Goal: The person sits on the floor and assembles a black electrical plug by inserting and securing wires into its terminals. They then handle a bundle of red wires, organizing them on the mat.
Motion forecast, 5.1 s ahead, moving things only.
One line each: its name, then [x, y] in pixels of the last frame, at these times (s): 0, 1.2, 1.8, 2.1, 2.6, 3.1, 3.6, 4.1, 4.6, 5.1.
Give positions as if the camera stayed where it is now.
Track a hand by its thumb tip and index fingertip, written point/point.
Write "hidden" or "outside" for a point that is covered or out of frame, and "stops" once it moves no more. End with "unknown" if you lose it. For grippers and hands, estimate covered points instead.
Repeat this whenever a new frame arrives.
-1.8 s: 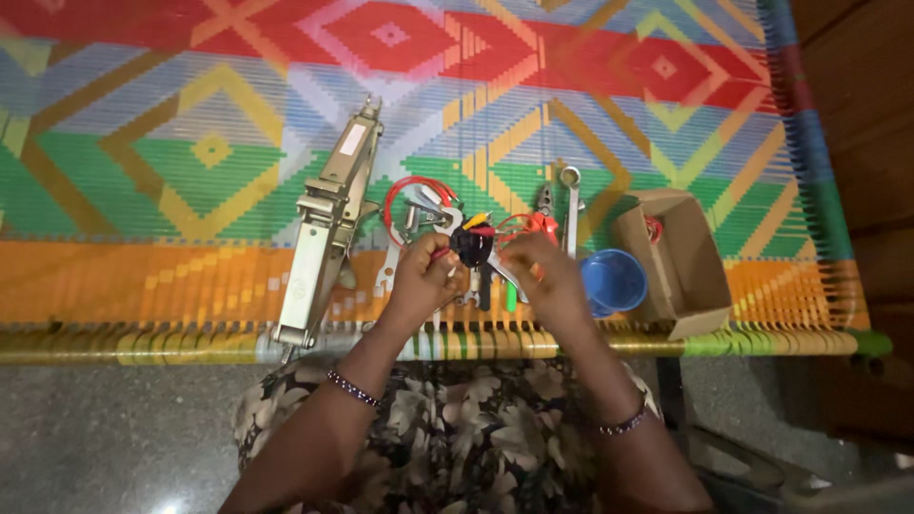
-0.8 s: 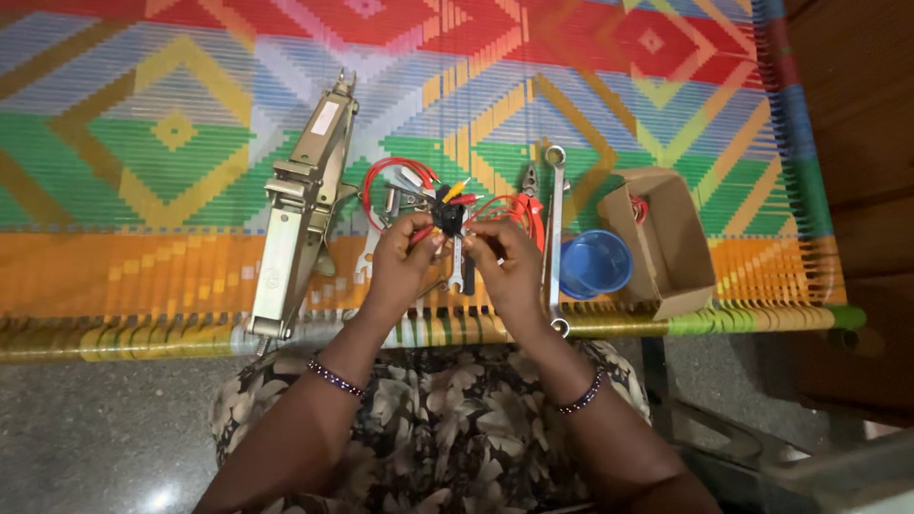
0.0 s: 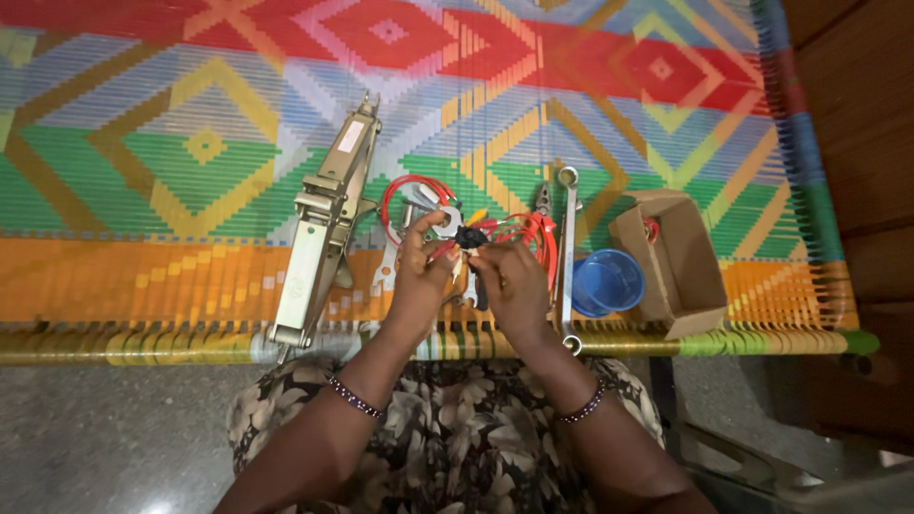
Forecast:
black coiled RCA cable with red, yellow and white plugs: [468, 237] [475, 261] [480, 245] [478, 246] [468, 255] [462, 258] [467, 261] [473, 267] [476, 267] [475, 257]
left hand: [455, 252]/[442, 216] [460, 254]/[466, 230] [457, 257]/[451, 251] [451, 258]/[450, 245] [446, 260]/[454, 245] [465, 275]/[457, 244] [460, 274]/[456, 256] [463, 263]/[454, 253] [467, 266]/[457, 258] [468, 270]/[472, 257]
right hand: [474, 258]/[482, 251] [492, 257]/[502, 250] [489, 267]/[496, 255] [488, 272]/[496, 266] [484, 285]/[471, 244] [495, 286]/[477, 242] [469, 284]/[472, 252] [486, 269]/[497, 248] [488, 261]/[498, 254] [486, 254]/[487, 258]

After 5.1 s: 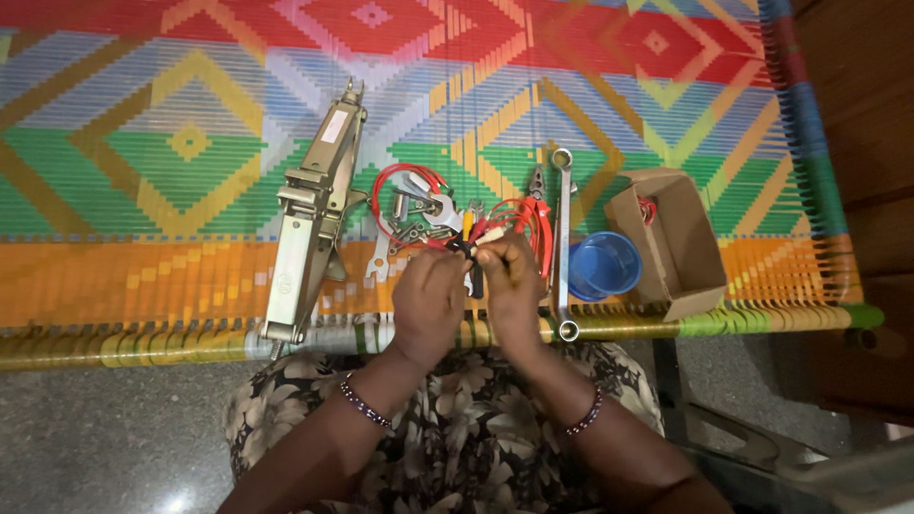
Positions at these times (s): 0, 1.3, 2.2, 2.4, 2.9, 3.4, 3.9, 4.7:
black coiled RCA cable with red, yellow and white plugs: [468, 254] [474, 280] [465, 272] [464, 270] [461, 264] [469, 264] [488, 273] [483, 244]
left hand: [462, 268]/[464, 254] [448, 257]/[448, 261] [460, 268]/[455, 247] [462, 265]/[452, 245] [458, 266]/[448, 248] [470, 276]/[452, 265] [479, 275]/[474, 262] [466, 270]/[455, 258]
right hand: [480, 251]/[481, 254] [476, 260]/[474, 254] [477, 256]/[473, 250] [473, 254]/[473, 254] [468, 255]/[471, 253] [467, 253]/[477, 262] [476, 244]/[473, 247] [496, 227]/[490, 228]

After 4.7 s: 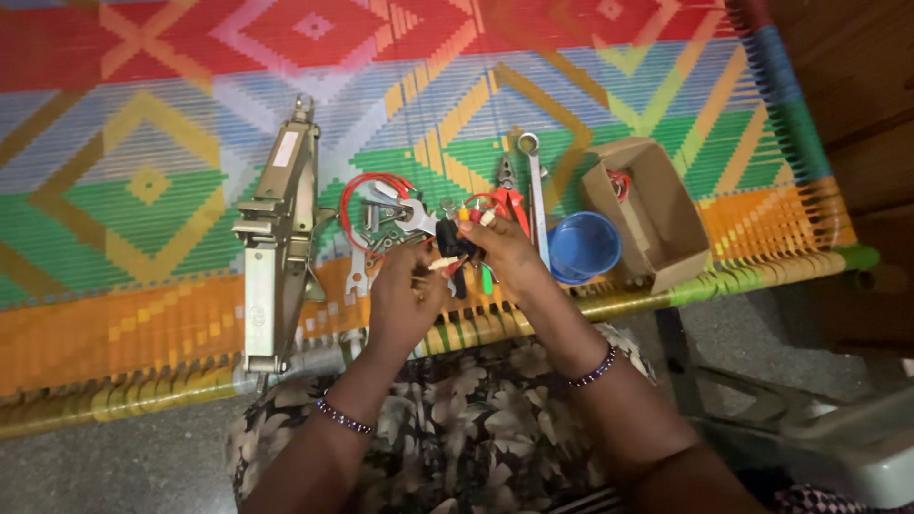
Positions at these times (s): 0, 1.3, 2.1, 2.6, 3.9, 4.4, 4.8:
black coiled RCA cable with red, yellow and white plugs: [454, 243] [454, 274] [468, 263] [451, 271] [465, 296] [433, 248] [431, 250]
left hand: [439, 272]/[426, 261] [430, 262]/[440, 234] [462, 281]/[458, 243] [449, 269]/[438, 252] [437, 266]/[463, 271] [425, 275]/[435, 240] [429, 259]/[432, 244]
right hand: [467, 224]/[461, 226] [454, 241]/[452, 213] [484, 220]/[484, 203] [462, 246]/[454, 228] [467, 236]/[462, 204] [440, 276]/[461, 251] [464, 247]/[463, 238]

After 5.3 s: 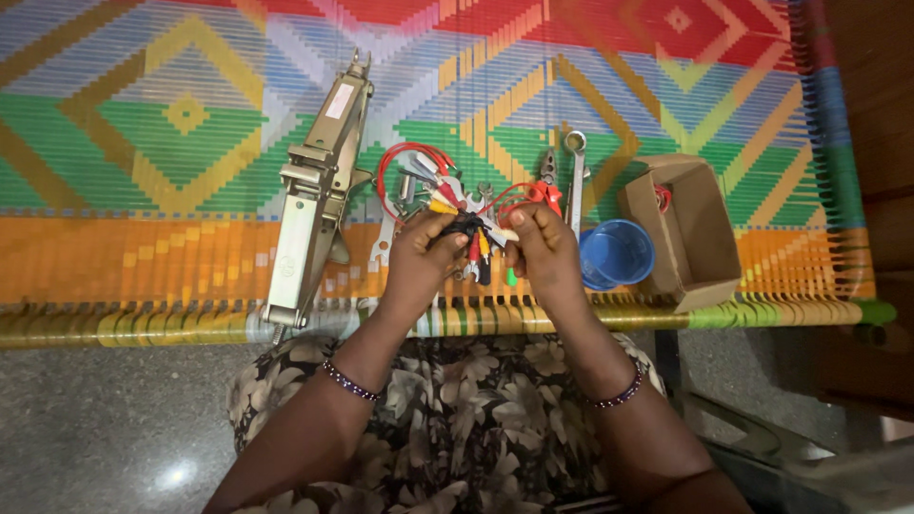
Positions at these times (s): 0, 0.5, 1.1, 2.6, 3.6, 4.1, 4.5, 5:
left hand: [461, 238]/[462, 221] [459, 234]/[461, 217] [469, 245]/[476, 219] [467, 245]/[471, 235] [469, 246]/[464, 246] [467, 249]/[475, 215] [451, 254]/[473, 217] [465, 244]/[460, 208]
right hand: [517, 211]/[506, 224] [499, 226]/[504, 228] [500, 275]/[490, 245] [481, 275]/[486, 245] [503, 246]/[500, 245] [485, 247]/[490, 247] [492, 243]/[490, 242] [486, 246]/[484, 242]

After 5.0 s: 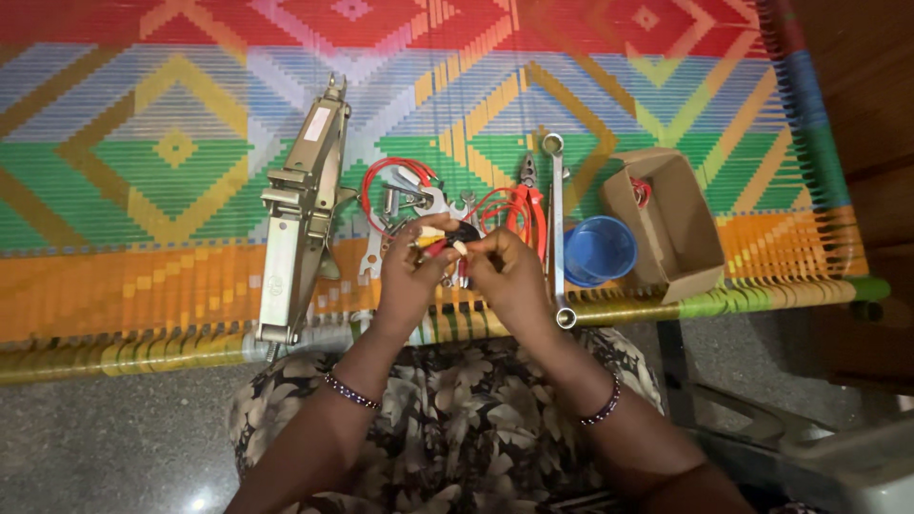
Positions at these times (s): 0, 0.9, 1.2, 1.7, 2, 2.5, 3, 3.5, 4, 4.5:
black coiled RCA cable with red, yellow and white plugs: [456, 240] [450, 258] [450, 262] [455, 265] [456, 273] [448, 262] [458, 259] [449, 255] stops
left hand: [452, 254]/[444, 219] [427, 253]/[431, 239] [429, 253]/[432, 242] [447, 274]/[445, 258] [443, 259]/[444, 256] [432, 249]/[426, 233] [451, 264]/[445, 260] [440, 256]/[434, 248] [443, 253]/[434, 242] [449, 255]/[440, 242]
right hand: [473, 254]/[470, 250] [458, 281]/[460, 251] [463, 280]/[466, 257] [463, 280]/[462, 262] [466, 286]/[461, 269] [460, 270]/[451, 246] [473, 248]/[467, 237] [461, 269]/[455, 239] stops

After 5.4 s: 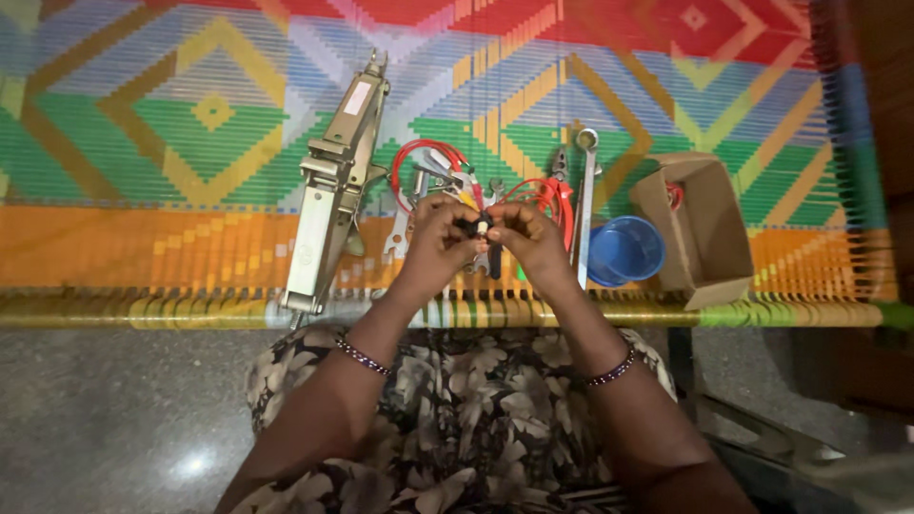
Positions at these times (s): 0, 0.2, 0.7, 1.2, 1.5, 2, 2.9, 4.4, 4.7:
black coiled RCA cable with red, yellow and white plugs: [477, 227] [479, 229] [483, 235] [493, 243] [485, 239] [499, 250] [498, 257] [508, 249] [508, 248]
left hand: [483, 245]/[473, 220] [482, 251]/[477, 222] [481, 250]/[481, 227] [484, 254]/[484, 235] [479, 241]/[476, 232] [483, 248]/[477, 211] [481, 242]/[483, 218] [485, 229]/[480, 220] [483, 234]/[494, 207]
right hand: [494, 232]/[493, 214] [494, 234]/[496, 223] [496, 244]/[504, 232] [500, 250]/[506, 239] [492, 245]/[498, 234] [503, 237]/[497, 214] [519, 207]/[514, 201] [539, 212]/[531, 197] [540, 222]/[537, 205]

